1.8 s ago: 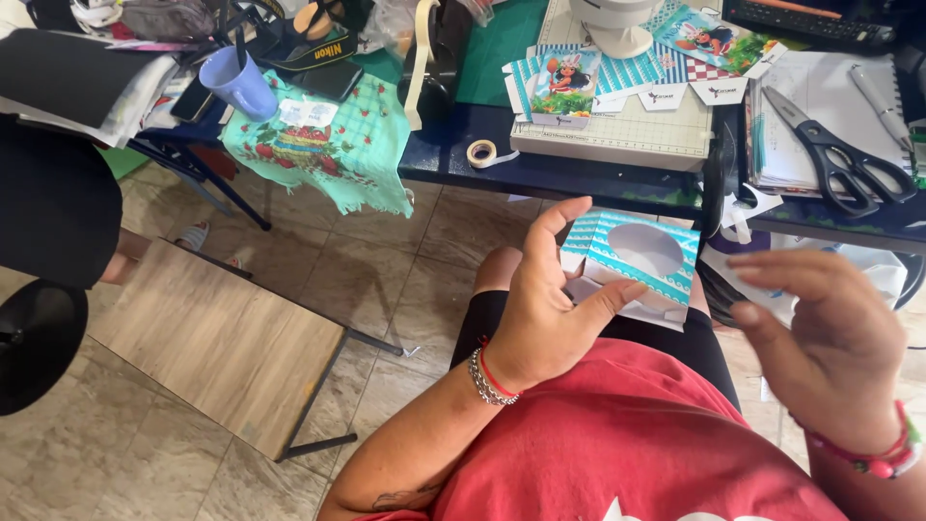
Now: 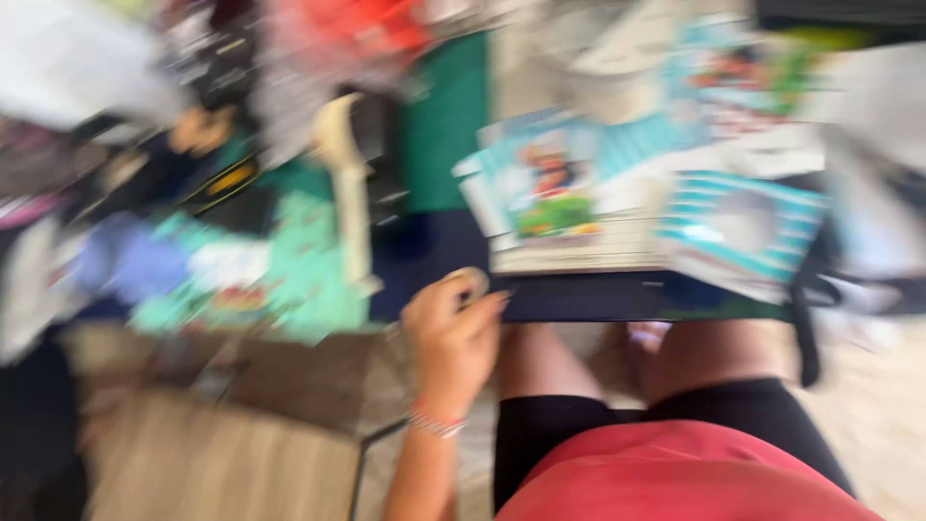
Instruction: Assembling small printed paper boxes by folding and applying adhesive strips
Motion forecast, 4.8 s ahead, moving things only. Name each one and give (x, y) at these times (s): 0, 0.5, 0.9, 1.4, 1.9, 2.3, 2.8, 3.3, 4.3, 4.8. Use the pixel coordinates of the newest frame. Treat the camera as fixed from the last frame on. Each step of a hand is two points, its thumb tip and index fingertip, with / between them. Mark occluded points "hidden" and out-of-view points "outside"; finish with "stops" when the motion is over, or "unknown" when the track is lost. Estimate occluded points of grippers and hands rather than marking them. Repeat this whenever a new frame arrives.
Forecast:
black-handled scissors: hidden outside (779, 267) (576, 354) (574, 347) (620, 365) (665, 404) (697, 432) outside outside
small white piece of tape: hidden hidden hidden hidden (509, 284) (540, 307) (572, 346) (620, 412) hidden hidden
left hand: (492, 299)/(507, 295) (479, 304)/(488, 297) (476, 296)/(476, 291) (480, 300)/(486, 298) (482, 301)/(487, 301) (483, 296)/(493, 268) (490, 298)/(500, 276) (623, 410)/(610, 411) (781, 307)/(784, 305) (752, 304)/(752, 308)

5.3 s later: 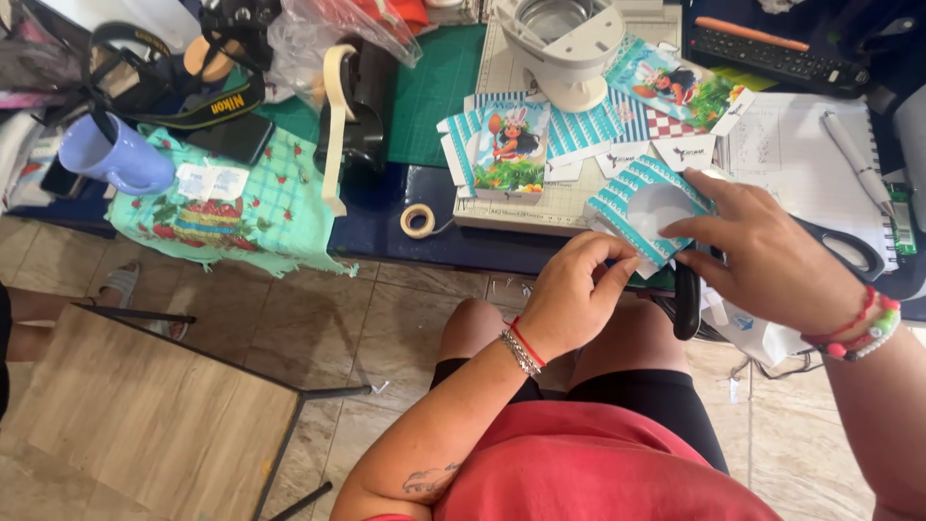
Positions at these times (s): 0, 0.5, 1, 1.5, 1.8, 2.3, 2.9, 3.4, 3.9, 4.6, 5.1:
teal striped paper box with oval window: (648, 211) (662, 224) (683, 238) (702, 249) (720, 257) (727, 273) (736, 282) (714, 281) (700, 329) (682, 345) (655, 329)
small white piece of tape: hidden hidden (678, 317) (707, 356) (714, 386) (718, 421) (717, 428) (716, 435) hidden hidden hidden
left hand: (634, 262)/(634, 262) (646, 279)/(647, 274) (672, 315)/(665, 320) (698, 354)/(681, 354) (705, 375)/(703, 371) (710, 414)/(707, 407) (719, 449)/(712, 410) (700, 429)/(687, 421) (687, 407)/(683, 399) (664, 428)/(669, 419) (670, 474)/(677, 456)
right hand: (686, 260)/(666, 233) (704, 277)/(691, 247) (721, 309)/(724, 278) (739, 337)/(744, 309) (749, 354)/(757, 327) (762, 372)/(769, 353) (768, 381)/(780, 373) (755, 385)/(765, 360) (728, 417)/(736, 423) (696, 413)/(720, 429) (686, 422)/(709, 436)

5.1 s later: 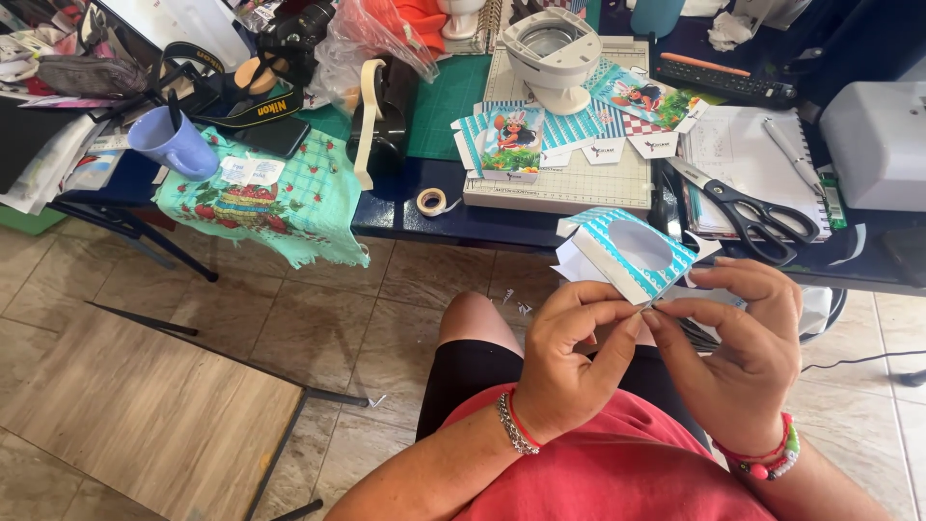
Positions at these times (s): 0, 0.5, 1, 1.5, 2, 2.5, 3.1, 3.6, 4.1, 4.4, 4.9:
teal striped paper box with oval window: (628, 255) (627, 256) (628, 257) (627, 259) (633, 268) (643, 277) (650, 295) (647, 298) (641, 300) (625, 305) (603, 281)
left hand: (635, 322)/(640, 310) (635, 325)/(637, 316) (636, 326)/(639, 318) (637, 327)/(639, 317) (627, 320)/(633, 310) (600, 313)/(614, 311) (613, 324)/(613, 318) (625, 356)/(602, 306) (608, 313)/(575, 269) (608, 318)/(599, 291) (611, 326)/(613, 315)
right hand: (650, 303)/(666, 305) (650, 304)/(665, 306) (651, 307)/(666, 307) (651, 311)/(663, 311) (649, 310)/(659, 311) (742, 293)/(780, 226) (692, 338)/(686, 314) (687, 344)/(690, 326) (647, 354)/(657, 343) (645, 328)/(655, 320) (632, 306)/(638, 308)

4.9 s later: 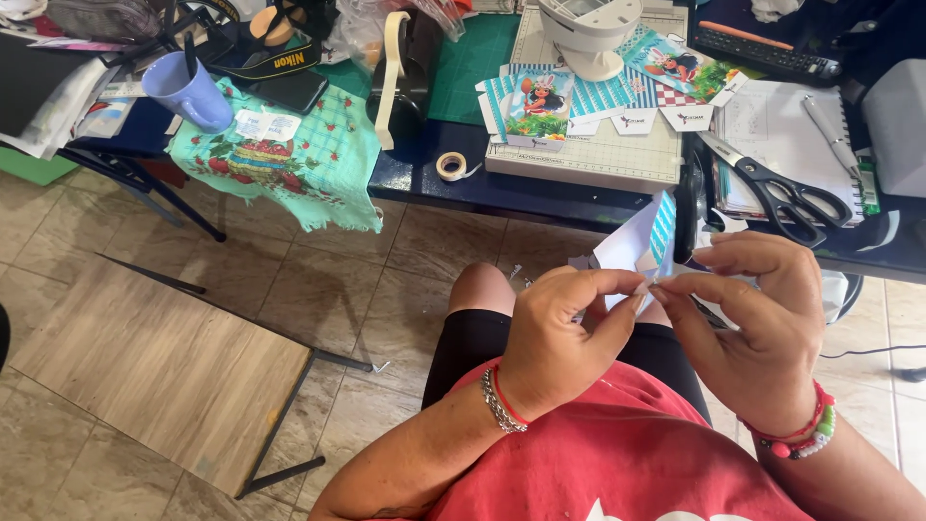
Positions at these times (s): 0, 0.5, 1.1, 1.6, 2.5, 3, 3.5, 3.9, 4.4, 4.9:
teal striped paper box with oval window: (637, 249) (629, 245) (626, 244) (628, 253) (648, 322) (687, 199) (648, 137) (656, 161) stops
left hand: (643, 295)/(646, 284) (640, 295)/(648, 283) (640, 297)/(650, 284) (638, 295)/(636, 285) (632, 307)/(620, 298) (538, 247)/(532, 219) (451, 183)/(461, 165) (462, 171)/(466, 169) (436, 152)/(439, 152) (488, 192)/(486, 188)
right hand: (664, 278)/(671, 279) (658, 282)/(671, 281) (661, 282)/(672, 281) (665, 290)/(669, 289) (706, 327)/(705, 241) (728, 234)/(744, 213) (676, 201)/(663, 192) (715, 232)/(703, 227) (801, 245)/(813, 197) unknown

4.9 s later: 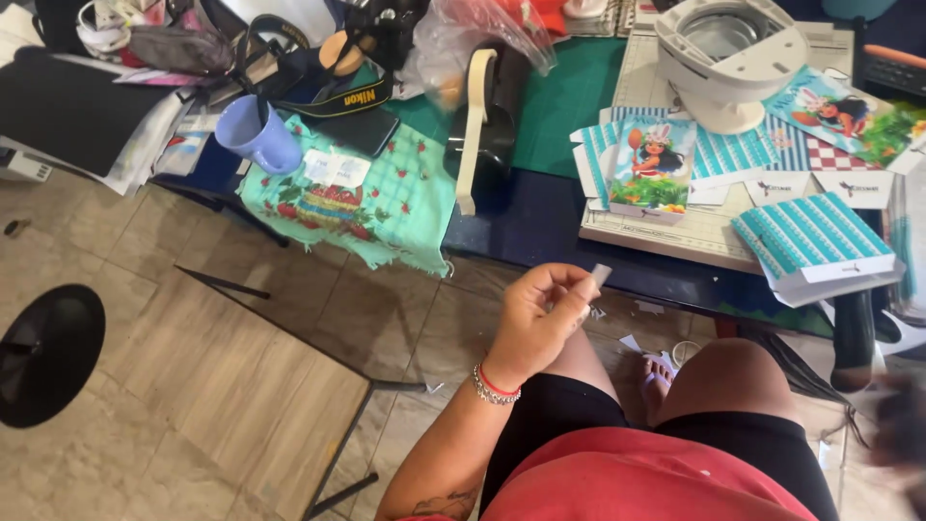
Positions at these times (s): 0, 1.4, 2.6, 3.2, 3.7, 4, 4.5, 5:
teal striped paper box with oval window: (813, 246) (813, 246) (813, 246) (813, 246) (806, 241) (823, 304) (864, 437) (875, 462)
black-handled scissors: hidden (738, 388) outside outside outside stops
small white piece of tape: hidden (655, 319) (711, 304) (720, 332) (745, 316) (853, 317) outside outside
left hand: (594, 289)/(590, 282) (564, 235)/(575, 193) (705, 308)/(708, 302) (717, 335)/(714, 335) (739, 322)/(738, 318) (846, 325)/(842, 319) outside/(925, 441) outside

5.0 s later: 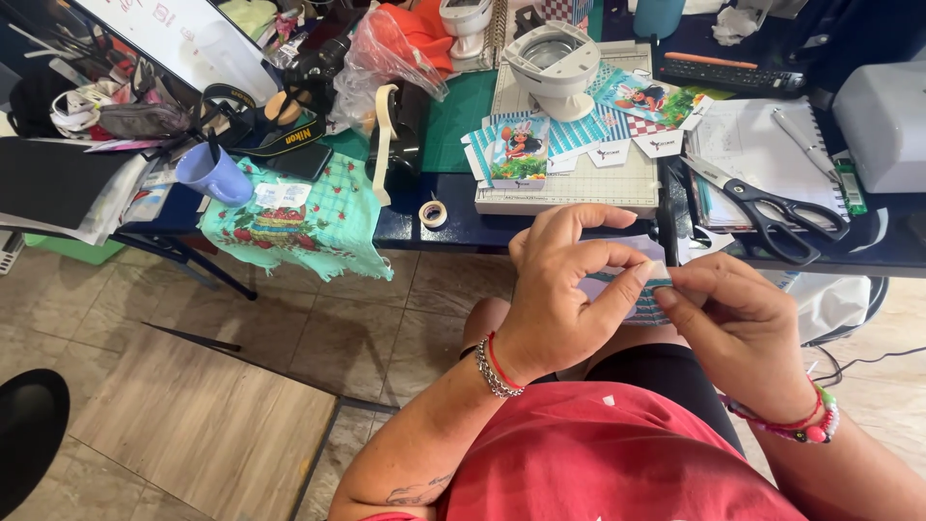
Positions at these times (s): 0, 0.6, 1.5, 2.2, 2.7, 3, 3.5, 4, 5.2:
teal striped paper box with oval window: (631, 282) (638, 289) (630, 291) (634, 287) (637, 335) (642, 332) (637, 338) (641, 323) (647, 288)
small white piece of tape: (655, 269) (662, 283) (663, 293) (664, 318) hidden hidden hidden hidden hidden
left hand: (646, 272)/(647, 273) (654, 286)/(651, 287) (655, 290)/(648, 296) (663, 323)/(662, 305) (643, 298)/(654, 315) (655, 321)/(645, 316) (651, 318)/(641, 309) (650, 319)/(655, 311) (642, 317)/(656, 307)
right hand: (661, 295)/(666, 283) (661, 302)/(666, 293) (661, 309)/(664, 304) (678, 323)/(671, 316) (672, 330)/(673, 327) (673, 330)/(682, 317) (671, 300)/(688, 305) (664, 299)/(682, 313) (665, 307)/(674, 318)

